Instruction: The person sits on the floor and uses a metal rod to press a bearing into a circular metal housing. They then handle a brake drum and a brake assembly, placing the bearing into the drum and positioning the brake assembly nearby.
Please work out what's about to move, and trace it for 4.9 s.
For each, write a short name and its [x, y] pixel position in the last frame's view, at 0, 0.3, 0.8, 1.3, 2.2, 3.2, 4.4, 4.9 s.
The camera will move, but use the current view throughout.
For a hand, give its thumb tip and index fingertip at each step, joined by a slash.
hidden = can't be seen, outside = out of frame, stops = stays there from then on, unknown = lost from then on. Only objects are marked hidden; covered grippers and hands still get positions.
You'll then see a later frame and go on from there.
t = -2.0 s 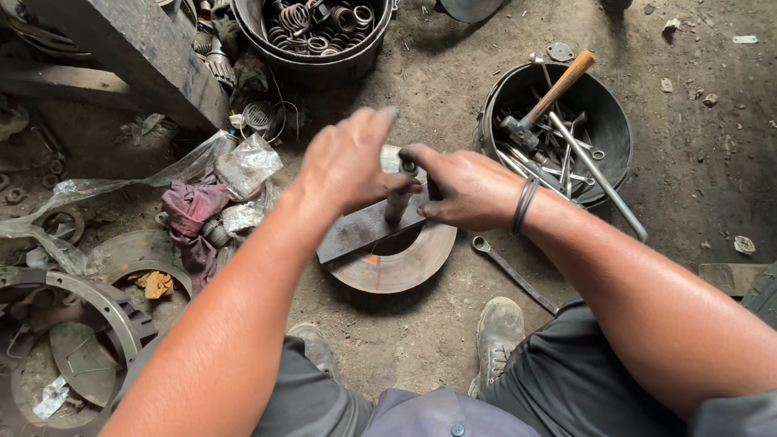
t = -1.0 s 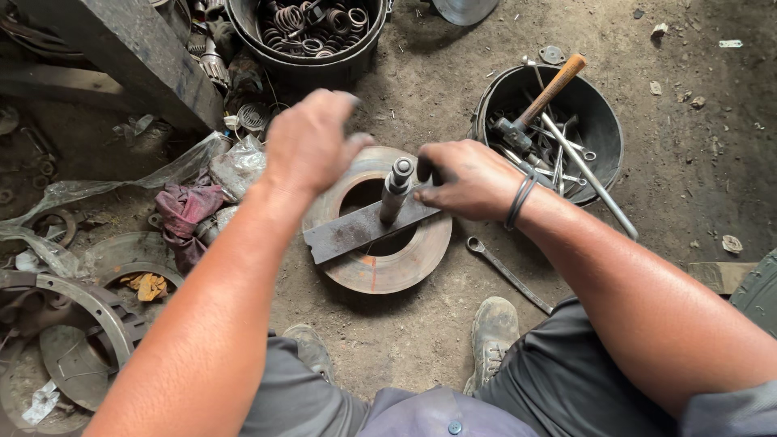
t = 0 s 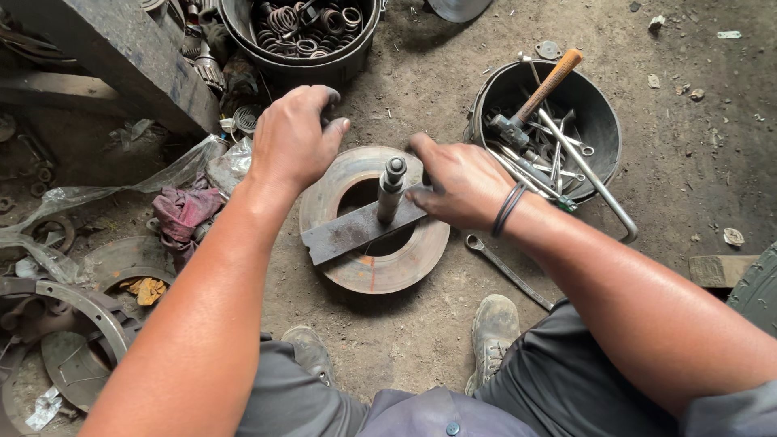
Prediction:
left hand: [345, 122]/[332, 99] [377, 165]/[386, 153] [377, 173]/[391, 167] [385, 169]/[390, 160] [387, 163]/[391, 155] [397, 172]/[391, 165] [401, 167]/[386, 154] [398, 170]/[395, 152]
right hand: [414, 193]/[419, 156] [391, 177]/[411, 160] [391, 185]/[395, 148] [406, 175]/[410, 161] [390, 180]/[397, 164] [408, 181]/[408, 168] [411, 171]/[411, 155] [410, 183]/[408, 169]

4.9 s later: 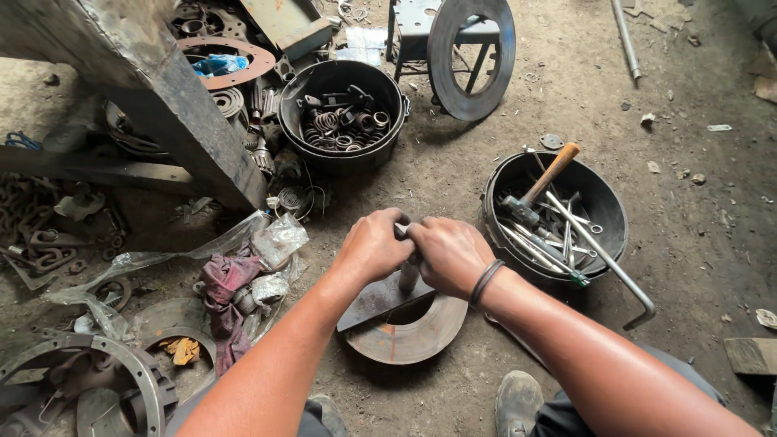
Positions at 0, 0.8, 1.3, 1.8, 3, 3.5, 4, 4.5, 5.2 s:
left hand: [409, 241]/[407, 225] [406, 239]/[400, 229] [406, 241]/[399, 226] [406, 239]/[395, 224] [405, 238]/[396, 228] [405, 240]/[400, 222] [409, 235]/[399, 225] [405, 237]/[399, 218] [411, 208]/[399, 215]

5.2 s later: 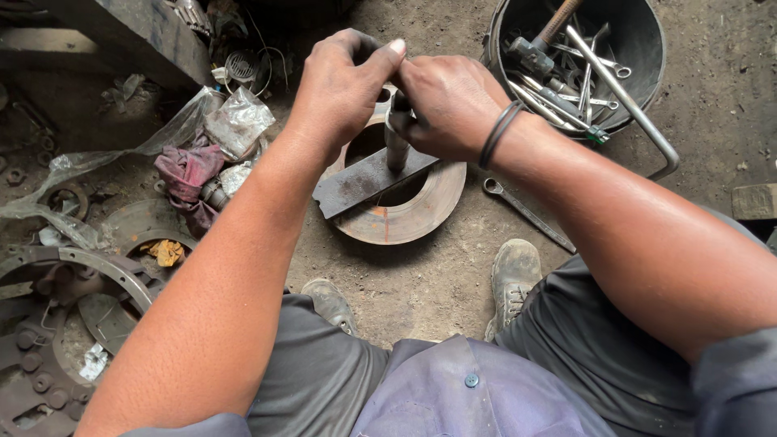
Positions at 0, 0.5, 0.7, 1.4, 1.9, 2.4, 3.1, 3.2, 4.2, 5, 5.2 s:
left hand: [399, 45]/[385, 62] [407, 44]/[394, 75] [407, 39]/[393, 72] [400, 32]/[386, 83] [401, 32]/[386, 79] [404, 34]/[385, 80] [407, 35]/[389, 75] [407, 35]/[384, 81] stops
right hand: [401, 114]/[409, 88] [393, 102]/[426, 105] [397, 124]/[419, 91] [398, 107]/[410, 90] [395, 134]/[404, 91] [390, 108]/[418, 105] [399, 126]/[421, 108] [400, 126]/[404, 93] [400, 112]/[427, 107] [399, 129]/[416, 118] [390, 112]/[411, 98]

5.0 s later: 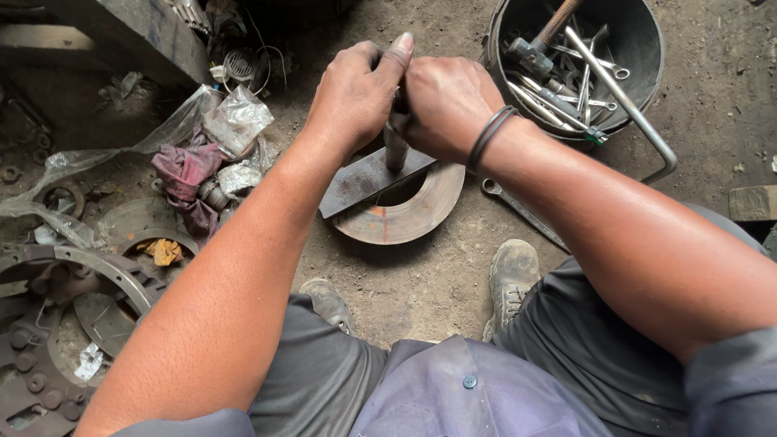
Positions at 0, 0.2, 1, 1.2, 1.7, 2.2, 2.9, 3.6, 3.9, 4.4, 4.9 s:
left hand: [407, 38]/[387, 86] [405, 40]/[388, 88] [408, 37]/[388, 84] [409, 37]/[392, 83] [408, 37]/[386, 86] [411, 38]/[390, 84] [408, 39]/[390, 85] [401, 42]/[389, 84] [381, 109]/[389, 90] [401, 128]/[396, 110] [411, 121]/[406, 105]
right hand: [400, 130]/[417, 119] [391, 113]/[413, 99] [402, 122]/[416, 112] [398, 115]/[421, 107] [402, 114]/[420, 108] [399, 117]/[418, 104] [397, 116]/[412, 103] [393, 108]/[399, 89] [403, 115]/[414, 92] [393, 117]/[417, 96] [402, 114]/[420, 99]

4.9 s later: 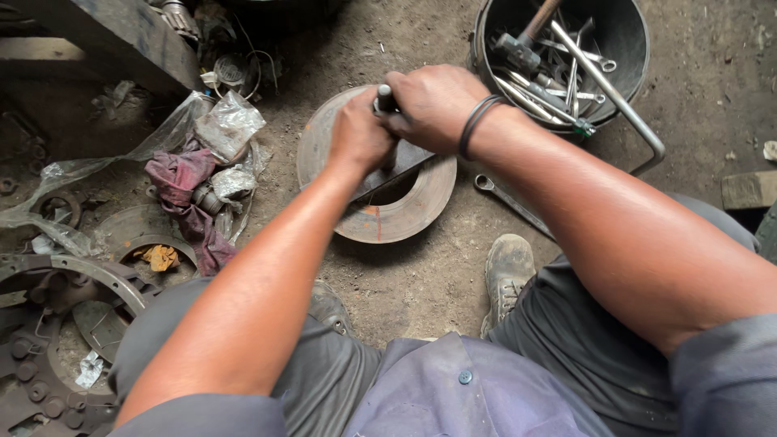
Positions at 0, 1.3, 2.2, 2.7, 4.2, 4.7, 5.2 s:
metal rod with flat bar base: [388, 152] [363, 142] [40, 143] [31, 158] [55, 77] stops
round bearing with metal sleeve: hidden hidden hidden hidden [174, 108] [307, 93] [393, 173]
left hand: [398, 121]/[392, 105] [343, 24]/[354, 75] [67, 125]/[48, 140] [120, 133]/[90, 132] [145, 79]/[157, 80] [241, 50]/[294, 35] [338, 137]/[389, 126]
right hand: [387, 114]/[406, 99] [488, 108]/[513, 71] [408, 157]/[413, 120] [385, 153]/[390, 114] [444, 131]/[441, 77] [401, 64]/[386, 66] [444, 129]/[422, 148]

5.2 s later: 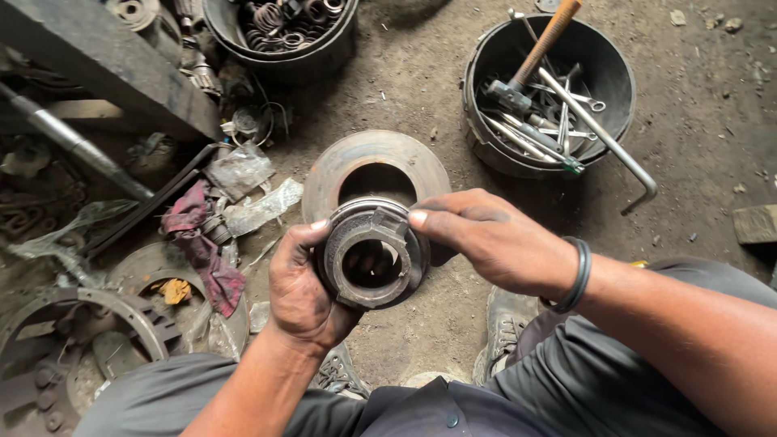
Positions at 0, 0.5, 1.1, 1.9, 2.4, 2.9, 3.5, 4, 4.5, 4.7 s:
round bearing with metal sleeve: [371, 255] [377, 258] [371, 257] [377, 242] [370, 243] [361, 234] [352, 232] [362, 237] stops
left hand: [320, 220]/[370, 209] [325, 230]/[381, 216] [319, 219]/[365, 209] [318, 207]/[371, 197] [325, 206]/[371, 202] [312, 192]/[358, 189] [307, 190]/[345, 183] [317, 197]/[354, 187] [323, 200]/[357, 190] [324, 197]/[361, 198]
right hand: [417, 219]/[401, 228] [398, 232]/[399, 232] [412, 234]/[401, 230] [427, 278]/[393, 186] [389, 290]/[378, 193] [393, 210]/[398, 252] [377, 269]/[383, 200] [376, 265]/[381, 199] [376, 259]/[385, 222] [381, 279]/[381, 204]

